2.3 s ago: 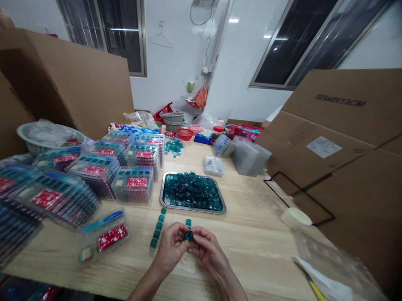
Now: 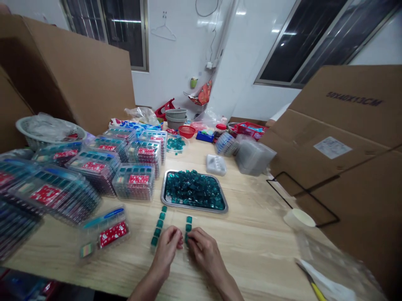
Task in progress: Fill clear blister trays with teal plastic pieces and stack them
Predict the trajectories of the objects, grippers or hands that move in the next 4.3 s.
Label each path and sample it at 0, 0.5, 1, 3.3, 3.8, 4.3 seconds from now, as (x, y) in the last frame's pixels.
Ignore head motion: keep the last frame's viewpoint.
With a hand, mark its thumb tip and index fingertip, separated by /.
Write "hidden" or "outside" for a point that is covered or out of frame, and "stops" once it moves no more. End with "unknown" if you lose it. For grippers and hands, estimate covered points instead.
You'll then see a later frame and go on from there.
teal plastic piece: hidden hidden hidden (206, 172) (198, 210) (190, 257)
left hand: (181, 229)/(182, 239) (185, 237)/(187, 241) (184, 246)/(189, 246) unknown
right hand: (191, 239)/(185, 243) (191, 240)/(187, 245) (191, 204)/(185, 205) (205, 174)/(203, 170) (201, 211)/(199, 207) (191, 255)/(189, 257)

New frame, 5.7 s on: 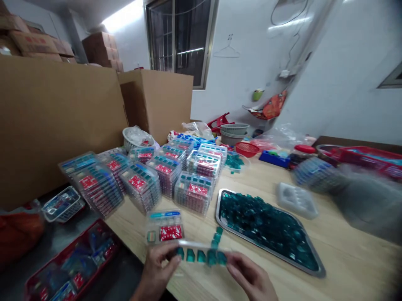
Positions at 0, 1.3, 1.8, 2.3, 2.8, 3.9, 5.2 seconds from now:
clear blister tray for teal pieces: (201, 255) (198, 182) (197, 181) (197, 181) (197, 181) hidden hidden
clear blister tray for teal pieces: (215, 241) (215, 241) (215, 241) (193, 268) (164, 224) (199, 177) (193, 180)
blister pack with blue pen and red card: (165, 228) (198, 186) (196, 186) (196, 186) (196, 186) hidden hidden
blister pack with blue pen and red card: hidden (165, 228) (165, 228) (165, 228) (165, 230) (198, 182) (193, 184)
left hand: (177, 254)/(180, 244) (186, 186)/(180, 174) (203, 289)/(212, 285) (170, 276)/(177, 265) (147, 222)/(149, 218) (189, 185)/(188, 176) unknown

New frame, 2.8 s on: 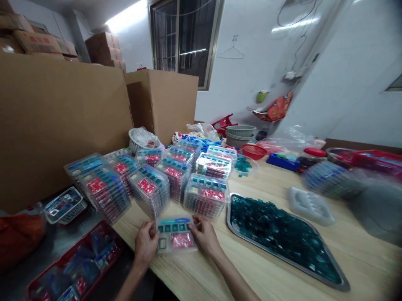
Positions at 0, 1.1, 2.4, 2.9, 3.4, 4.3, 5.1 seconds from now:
clear blister tray for teal pieces: (174, 231) (213, 182) (205, 184) stops
blister pack with blue pen and red card: (175, 237) (211, 187) (205, 189) stops
clear blister tray for teal pieces: hidden hidden hidden hidden outside (242, 291) (246, 299)
left hand: (157, 229)/(158, 224) (202, 191)/(201, 181) unknown
right hand: (190, 224)/(190, 221) (228, 184)/(230, 187) outside outside outside outside/(279, 290) (269, 246)/(265, 249)

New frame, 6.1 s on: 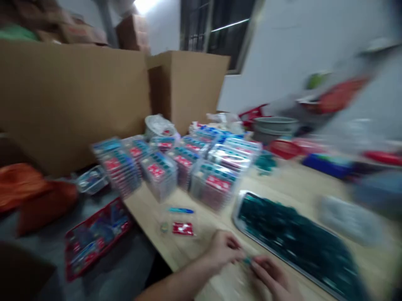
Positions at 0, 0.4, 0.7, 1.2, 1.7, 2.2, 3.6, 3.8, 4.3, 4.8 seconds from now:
teal plastic piece: (247, 261) (253, 252) (250, 255) (249, 255) (246, 249) stops
teal plastic piece: hidden hidden hidden hidden (260, 231) (243, 258) stops
teal plastic piece: hidden hidden hidden hidden hidden hidden (247, 242) (246, 241) (247, 269) (243, 268)
left hand: (254, 256)/(240, 249) (255, 250)/(251, 248) (244, 248)/(250, 253) (243, 251)/(249, 256) (242, 247)/(247, 248) (239, 242)/(247, 246) (250, 243)/(247, 250) (249, 244)/(248, 252) (246, 246)/(245, 247) (245, 245)/(245, 247)
right hand: (251, 262)/(254, 262) (258, 255)/(262, 259) (260, 262)/(253, 257) (259, 260)/(252, 260) (262, 233)/(256, 225) (254, 268)/(243, 263) (251, 247)/(254, 247) (250, 245)/(247, 238) (253, 271)/(246, 265) (261, 260)/(255, 256)

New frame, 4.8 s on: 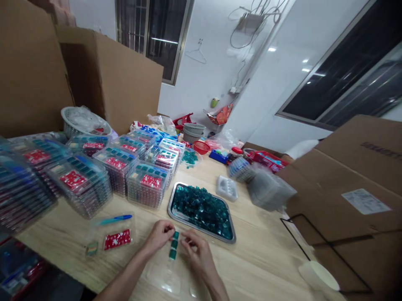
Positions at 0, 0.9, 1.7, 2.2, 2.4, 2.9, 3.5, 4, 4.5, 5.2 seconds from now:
teal plastic piece: hidden (188, 247) (170, 265) stops
teal plastic piece: hidden hidden hidden hidden hidden (209, 224) (197, 226) (178, 225) (181, 224) (174, 244)
left hand: (175, 232)/(175, 233) (174, 232)/(176, 234) (176, 230)/(175, 234) (175, 230)/(175, 234) (175, 230)/(175, 234) (174, 229)/(174, 234) (175, 230)/(175, 233) (177, 234)/(179, 231) (179, 238)/(181, 230) (177, 240)/(172, 241)
right hand: (185, 239)/(181, 238) (186, 255)/(185, 248) (189, 243)/(186, 246) (209, 223)/(206, 220) (208, 221)/(208, 222) (209, 223)/(208, 223) (197, 230)/(198, 226) (178, 231)/(181, 233) (180, 233)/(183, 234) (176, 246)/(177, 239)

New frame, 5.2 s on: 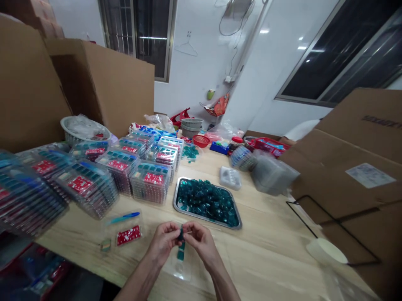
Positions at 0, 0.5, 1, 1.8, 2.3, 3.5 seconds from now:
blister pack with blue pen and red card: (122, 232) (122, 232) (122, 232) (122, 232) (122, 232) (137, 206)
clear blister tray for teal pieces: (177, 252) (177, 252) (177, 252) (176, 257) (150, 269) (138, 198)
teal plastic piece: (181, 234) (183, 254) (180, 267) (174, 274) hidden hidden
left hand: (183, 230)/(180, 232) (184, 251)/(180, 247) (176, 261)/(180, 267) (178, 287)/(180, 273) (130, 293)/(143, 275) (114, 207)/(111, 195)
right hand: (183, 236)/(184, 230) (183, 252)/(188, 252) (184, 266)/(181, 267) (184, 256)/(181, 261) (164, 284)/(160, 251) (158, 205)/(160, 191)

